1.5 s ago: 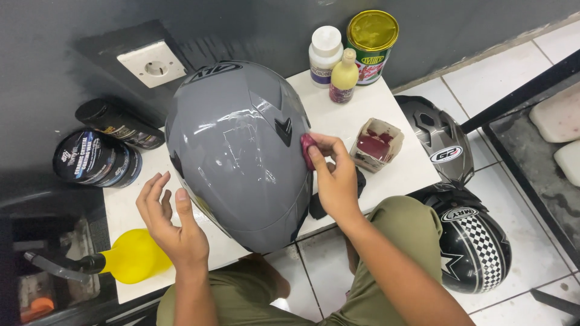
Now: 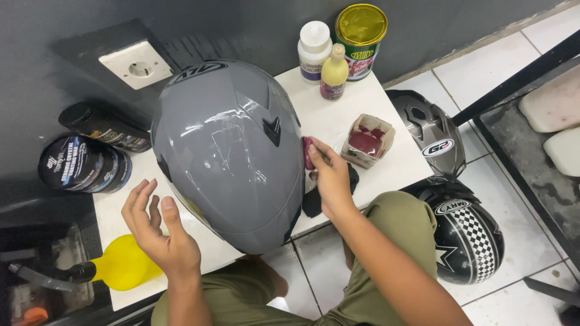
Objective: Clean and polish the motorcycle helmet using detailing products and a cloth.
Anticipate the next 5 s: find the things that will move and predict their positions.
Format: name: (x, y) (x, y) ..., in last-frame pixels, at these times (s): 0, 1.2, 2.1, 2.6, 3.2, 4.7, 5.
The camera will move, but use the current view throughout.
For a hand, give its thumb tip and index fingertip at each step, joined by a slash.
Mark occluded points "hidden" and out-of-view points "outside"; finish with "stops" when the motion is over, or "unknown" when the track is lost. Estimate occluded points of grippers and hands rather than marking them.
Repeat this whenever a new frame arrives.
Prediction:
pink detailing clay lump: (309, 151) (294, 111) (310, 169) (307, 162) (299, 190) (299, 164) (296, 215)
left hand: (165, 200)/(154, 184) (152, 206)/(143, 189) (157, 207)/(145, 189) (157, 202)/(145, 189) (162, 207)/(157, 195) (164, 207)/(155, 188) (166, 206)/(155, 187)
right hand: (311, 147)/(309, 139) (297, 106)/(292, 96) (312, 167)/(312, 157) (310, 159)/(310, 151) (304, 190)/(305, 178) (303, 164)/(303, 154) (301, 214)/(299, 206)

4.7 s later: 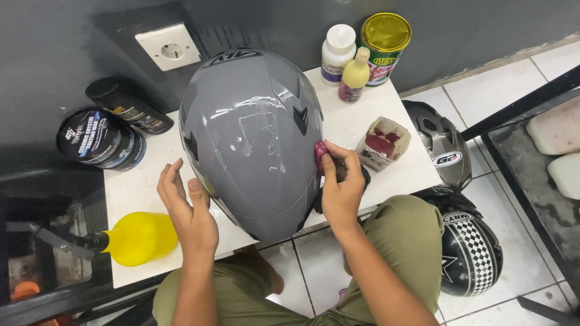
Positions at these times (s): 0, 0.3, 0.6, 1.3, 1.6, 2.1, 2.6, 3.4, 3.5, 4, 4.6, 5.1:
pink detailing clay lump: (321, 154) (311, 204) (319, 171) (304, 221) (298, 164) (287, 134) (276, 127) (248, 98) (254, 119) (259, 118) (263, 136) (277, 210)
left hand: (192, 180)/(181, 162) (193, 179)/(181, 162) (192, 180)/(182, 162) (193, 179)/(181, 161) (191, 179)/(161, 163) (193, 181)/(169, 164) (196, 181)/(175, 162) (193, 181)/(175, 162) (192, 180)/(174, 162) (191, 181)/(176, 163) (188, 182)/(173, 164) (193, 184)/(178, 163)
right hand: (325, 153)/(325, 144) (316, 204)/(315, 196) (324, 174)/(325, 163) (309, 222)/(308, 214) (304, 166)/(304, 154) (292, 131)/(291, 117) (282, 123)/(279, 110) (253, 90)/(241, 88) (260, 114)/(248, 109) (269, 110)/(254, 108) (276, 130)/(262, 127) (291, 206)/(277, 209)

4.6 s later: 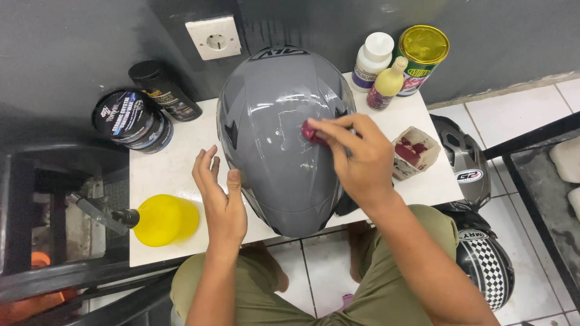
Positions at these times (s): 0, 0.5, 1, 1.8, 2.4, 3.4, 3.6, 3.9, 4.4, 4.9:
pink detailing clay lump: (310, 131) (309, 206) (314, 219) (309, 227) (303, 226) (308, 212) (307, 179) (303, 179) (299, 141) (301, 127)
left hand: (228, 168)/(213, 149) (233, 170)/(217, 149) (232, 173)/(217, 150) (229, 181)/(240, 178) (254, 204)/(264, 205) (205, 182)/(214, 178) (210, 176)/(222, 170) (192, 164)/(205, 157) (185, 137)/(193, 131) (189, 142)/(203, 133)
right hand: (323, 127)/(310, 123) (324, 204)/(309, 205) (324, 214)/(313, 217) (316, 225)/(306, 227) (312, 226)/(299, 229) (324, 210)/(305, 212) (323, 175)/(305, 177) (318, 176)/(300, 178) (313, 138)/(298, 134) (312, 128)/(302, 119)

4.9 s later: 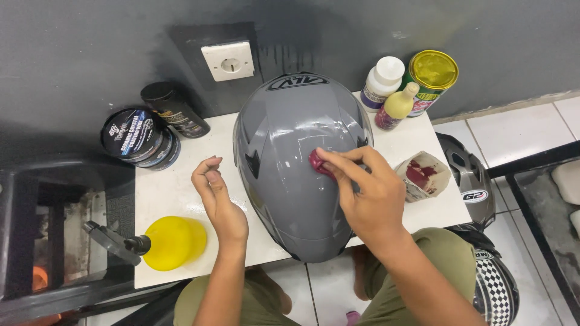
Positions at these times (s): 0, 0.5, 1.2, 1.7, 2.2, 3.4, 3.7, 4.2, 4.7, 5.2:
pink detailing clay lump: (320, 162) (315, 135) (306, 150) (305, 179) (300, 142) (271, 156) (281, 139) (284, 192) (296, 206) (297, 193)
left hand: (206, 173)/(217, 161) (207, 172)/(222, 161) (204, 177)/(203, 164) (200, 178)/(202, 165) (195, 177)/(198, 165) (188, 182)/(196, 167) (187, 183)/(196, 166) (187, 183)/(200, 167) stops
right hand: (331, 162)/(321, 154) (323, 130)/(313, 122) (317, 149)/(306, 142) (321, 176)/(301, 175) (313, 138)/(294, 134) (282, 149)/(270, 152) (295, 133)/(276, 133) (301, 191)/(278, 191) (312, 207)/(290, 206) (316, 191)/(291, 190)

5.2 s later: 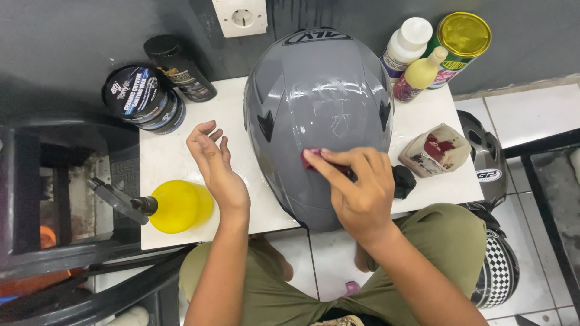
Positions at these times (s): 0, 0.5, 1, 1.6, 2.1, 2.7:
pink detailing clay lump: (312, 158) (311, 168) (318, 206) (322, 225) (319, 230) (298, 209)
left hand: (196, 142)/(210, 128) (194, 150)/(209, 132) (192, 153)/(207, 134) (193, 157)/(207, 139) (194, 160)/(209, 140) (180, 166)/(195, 142)
right hand: (333, 157)/(305, 155) (332, 165)/(306, 164) (338, 203)/(314, 203) (336, 221)/(320, 224) (334, 228)/(313, 231) (310, 212)/(294, 207)

